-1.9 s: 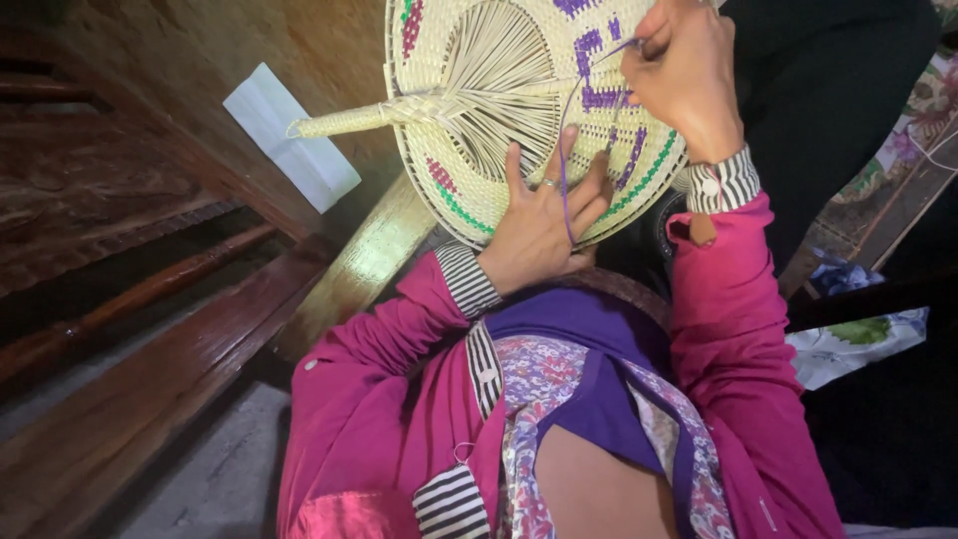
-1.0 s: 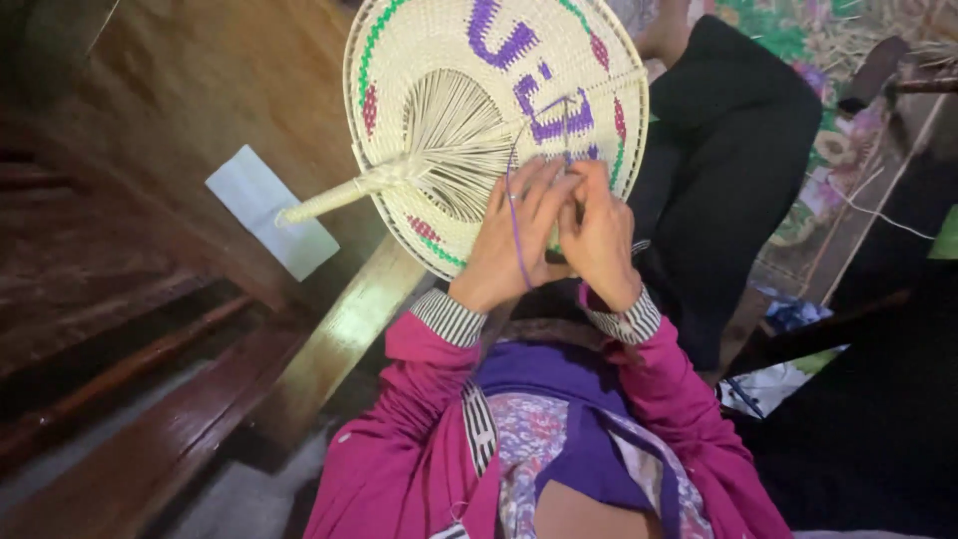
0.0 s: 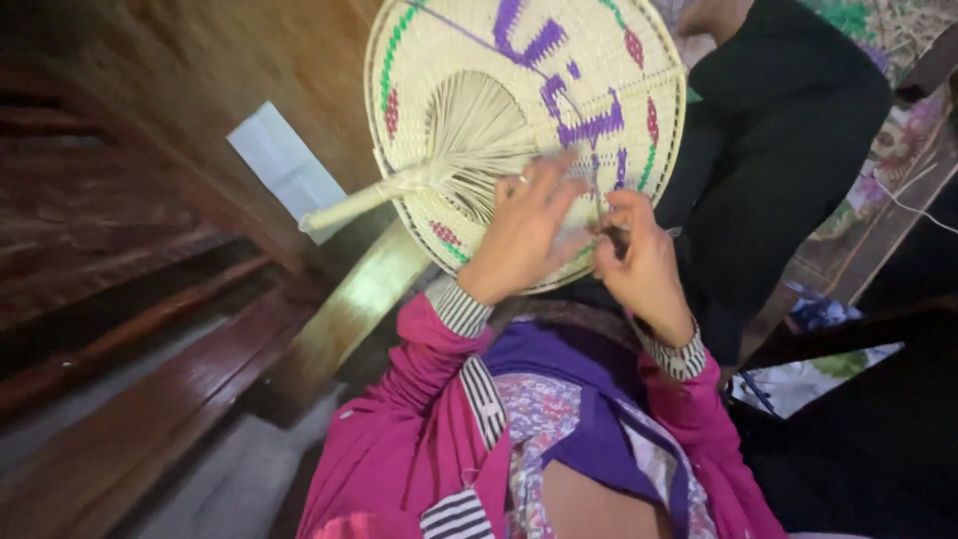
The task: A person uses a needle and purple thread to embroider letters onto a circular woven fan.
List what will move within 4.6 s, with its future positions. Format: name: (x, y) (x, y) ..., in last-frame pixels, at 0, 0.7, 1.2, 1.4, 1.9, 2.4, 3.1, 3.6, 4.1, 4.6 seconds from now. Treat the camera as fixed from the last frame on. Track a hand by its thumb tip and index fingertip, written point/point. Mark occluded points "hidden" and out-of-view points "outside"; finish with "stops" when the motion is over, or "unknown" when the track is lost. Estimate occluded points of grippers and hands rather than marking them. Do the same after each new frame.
metal needle: (599, 202) hidden hidden hidden (603, 169) (600, 164) (595, 158) (595, 155) (590, 166) (597, 158)
purple thread: (516, 63) (585, 163) (582, 216) (660, 172) (633, 95) (604, 101) (614, 78) (596, 79) (600, 99) (604, 107)
left hand: (585, 239)/(587, 186) (564, 218)/(586, 181) (559, 201)/(584, 166) (561, 205)/(583, 179) (573, 207)/(574, 155) (582, 213)/(570, 183) (592, 228)/(586, 191) (590, 226)/(585, 191) (579, 225)/(577, 202) (589, 257)/(565, 193)
right hand: (604, 245)/(609, 201) (580, 286)/(568, 253) (567, 299)/(566, 293) (652, 189)/(643, 193) (649, 133)/(644, 127) (605, 168)/(590, 164) (613, 96)/(613, 82) (607, 97)/(603, 80) (599, 109)/(596, 103) (616, 126)/(622, 125)

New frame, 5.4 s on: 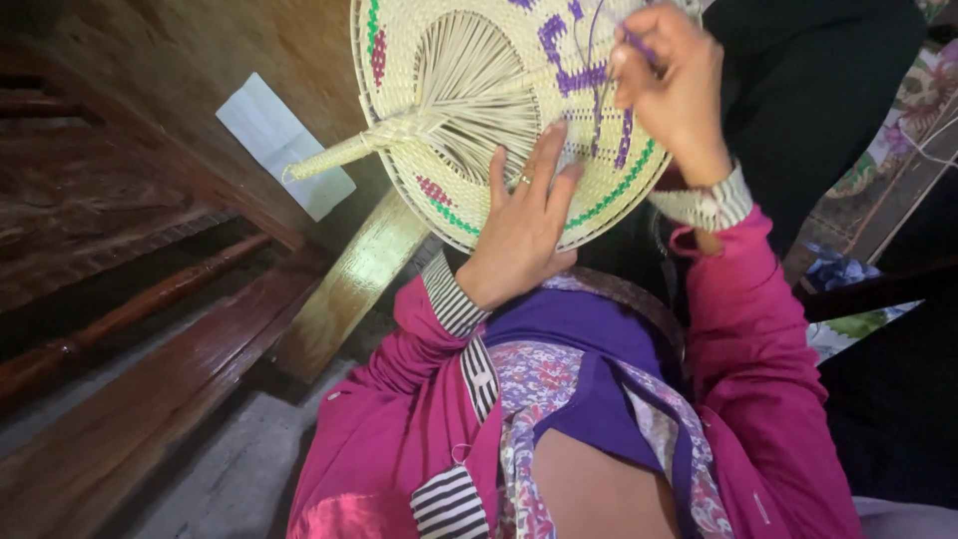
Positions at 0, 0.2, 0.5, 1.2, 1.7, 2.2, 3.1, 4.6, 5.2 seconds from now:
round woven fan: (524, 72) (516, 72) (518, 73) (516, 75) (514, 83) (515, 83) (518, 79) (515, 83) (493, 84)
metal needle: (599, 108) (593, 107) (593, 109) (597, 115) (592, 121) (593, 119) (598, 121) (600, 121) (581, 144)
purple thread: (626, 33) (604, 26) (598, 31) (614, 33) (604, 43) (604, 43) (616, 38) (578, 46) (568, 48)
left hand: (568, 254)/(578, 167) (563, 252)/(585, 154) (565, 252)/(584, 153) (566, 254)/(586, 155) (565, 252)/(587, 155) (565, 255)/(586, 156) (564, 253)/(574, 184) (575, 247)/(572, 171) (573, 235)/(563, 149)
right hand: (623, 55)/(622, 41) (610, 48)/(612, 30) (611, 47)/(607, 46) (618, 53)/(621, 40) (602, 62)/(601, 37) (603, 62)/(608, 41) (622, 58)/(621, 42) (603, 71)/(601, 67) (575, 178)/(595, 152)

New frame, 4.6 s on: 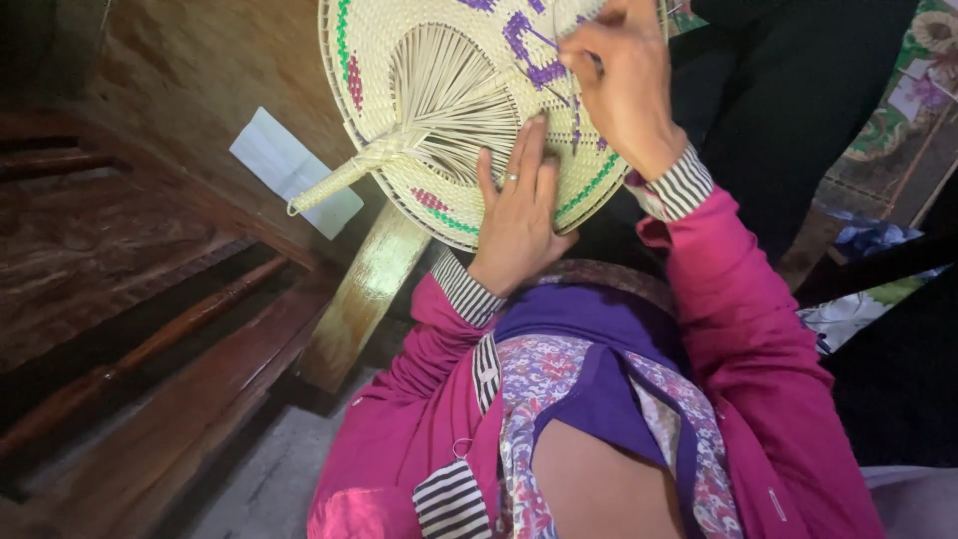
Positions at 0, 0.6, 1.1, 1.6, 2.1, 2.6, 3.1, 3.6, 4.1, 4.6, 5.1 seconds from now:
round woven fan: (491, 81) (470, 85) (466, 84) (465, 82) (462, 83) (466, 86) (469, 86) stops
metal needle: (575, 105) (560, 129) (586, 235) (566, 205) (579, 192) (595, 185) (616, 175) (602, 190) (630, 245) (617, 277) hidden
purple thread: (542, 36) (533, 39) (566, 169) (558, 162) (563, 154) (559, 195) (643, 114) (628, 89) (613, 177) (562, 202) (563, 205)
left hand: (573, 232)/(557, 157) (570, 220)/(545, 137) (580, 213)/(550, 128) (572, 200)/(550, 139) (575, 202)/(549, 136) (576, 204)/(551, 135) (570, 222)/(557, 128) (588, 218)/(547, 139) (587, 214)/(546, 154) (590, 212)/(550, 146) (592, 212)/(550, 136)
right hand: (571, 56)/(567, 52) (560, 164)/(575, 135) (591, 268)/(578, 233) (578, 209)/(562, 190) (586, 194)/(574, 200) (564, 267)/(563, 268) (656, 139)/(647, 138) (630, 130)/(616, 126) (619, 219)/(625, 221) (575, 286)/(579, 287) (584, 307)/(582, 307)

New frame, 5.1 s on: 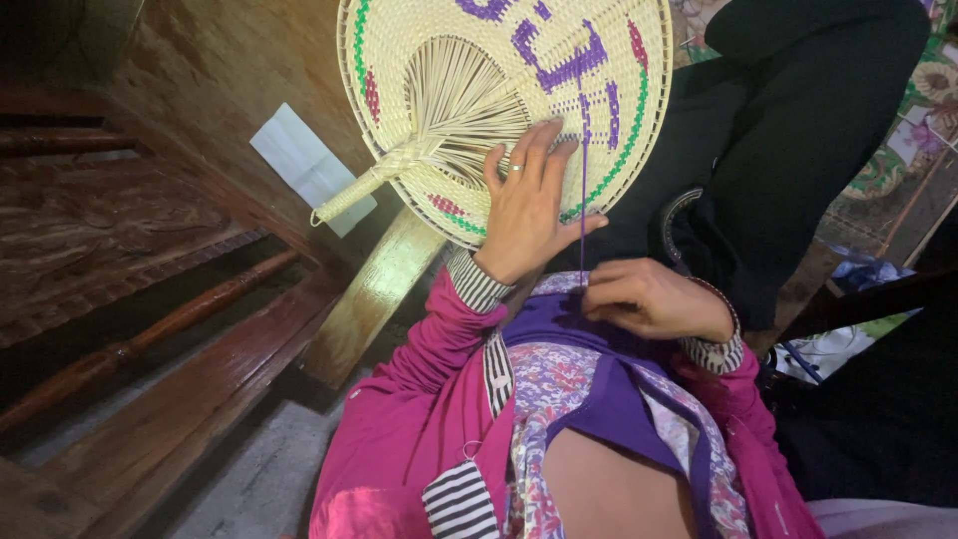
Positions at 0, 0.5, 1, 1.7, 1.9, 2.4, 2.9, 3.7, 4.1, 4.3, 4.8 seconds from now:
round woven fan: (504, 90) (506, 88) (505, 91) (504, 87) (514, 83) (528, 83) (536, 84) (538, 85) (539, 78) (536, 75) (543, 82)
metal needle: hidden hidden hidden hidden (612, 251) (602, 233) (606, 235) (601, 237) (621, 213) (636, 195) (675, 148)
purple thread: (582, 213) (583, 218) (581, 224) (561, 255) (582, 252) (569, 221) (571, 223) (568, 222) (651, 259) (667, 246) (703, 113)
left hand: (610, 222)/(575, 143) (609, 221)/(575, 143) (601, 182)/(582, 140) (580, 147)/(572, 146) (586, 155)/(581, 152) (591, 163)/(587, 160) (590, 167)/(589, 165) (586, 171)/(590, 169) (594, 179)/(584, 170) (563, 184)/(601, 159) (576, 176)/(595, 148)
right hand: (596, 315)/(594, 315) (592, 341)/(590, 344) (581, 343)/(590, 346) (605, 300)/(603, 306) (628, 249)/(614, 248) (615, 240)/(612, 244) (616, 242)/(613, 249) (612, 249)/(609, 254) (695, 329)/(701, 329) (697, 338)/(688, 341) (708, 138)/(708, 144)

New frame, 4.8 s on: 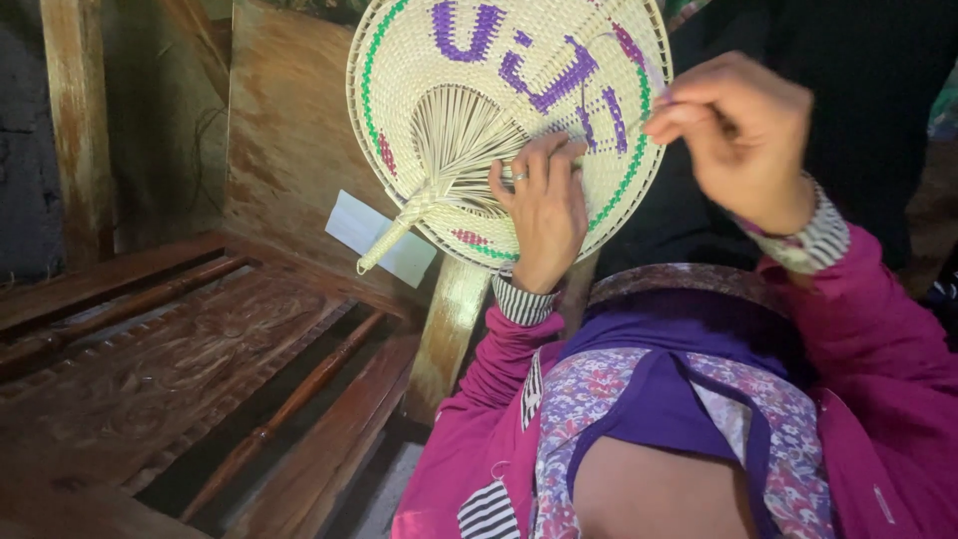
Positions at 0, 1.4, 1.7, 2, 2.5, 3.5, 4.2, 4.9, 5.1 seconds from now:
round woven fan: (509, 111) (524, 117) (520, 119) (519, 118) (515, 120) (505, 114) (515, 105) (522, 98) (525, 98)
metal needle: (638, 123) (600, 128) (595, 120) (594, 125) (593, 136) (583, 149) (583, 263) hidden hidden
purple thread: (651, 78) (545, 51) (531, 58) (525, 50) (519, 79) (563, 162) (590, 176) (594, 176) (603, 146)
left hand: (577, 176)/(581, 145) (623, 252)/(621, 239) (621, 248)/(621, 228) (619, 253)/(619, 228) (614, 252)/(616, 220) (601, 211)/(575, 222) (583, 298)/(565, 289) (596, 211)/(577, 217) (595, 222)/(583, 212)
right hand: (669, 98)/(669, 105) (601, 65)/(589, 65) (589, 68)/(576, 65) (584, 65)/(577, 62) (587, 71)/(590, 68) (588, 118)/(587, 110) (611, 111)/(581, 97) (621, 181)/(602, 163) (628, 144)/(604, 98)

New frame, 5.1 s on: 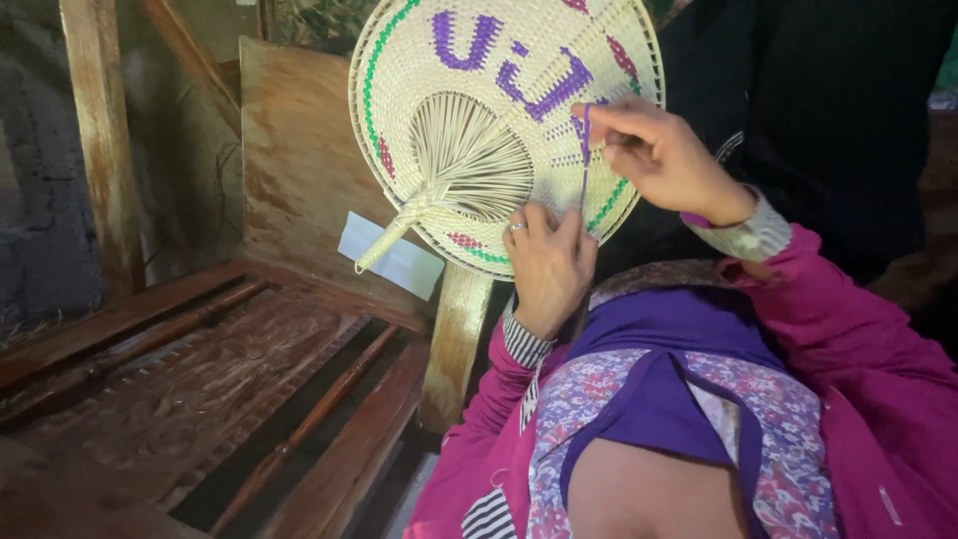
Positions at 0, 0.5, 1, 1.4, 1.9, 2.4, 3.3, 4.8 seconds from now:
round woven fan: (506, 118) (507, 118) (511, 116) (510, 115) (509, 116) (483, 124) (502, 128) (477, 141)
purple thread: (585, 157) (590, 188) (589, 194) (588, 196) (585, 190) (554, 187) (569, 210) (402, 197)
knife with curved dark handle: (729, 147) (729, 147) (729, 147) (729, 147) (715, 153) (705, 157) (691, 131) (634, 102)
left hand: (586, 231)/(573, 222) (591, 271)/(579, 275) (585, 261)/(572, 265) (578, 258)/(575, 263) (581, 234)/(571, 218) (562, 218)/(553, 204) (573, 222)/(563, 219) (423, 216)/(445, 199)
right hand: (608, 154)/(579, 113) (600, 156)/(606, 148) (613, 161)/(587, 140) (592, 157)/(590, 154) (626, 153)/(613, 123) (701, 214)/(726, 182) (649, 163)/(687, 93) (624, 170)/(603, 107)

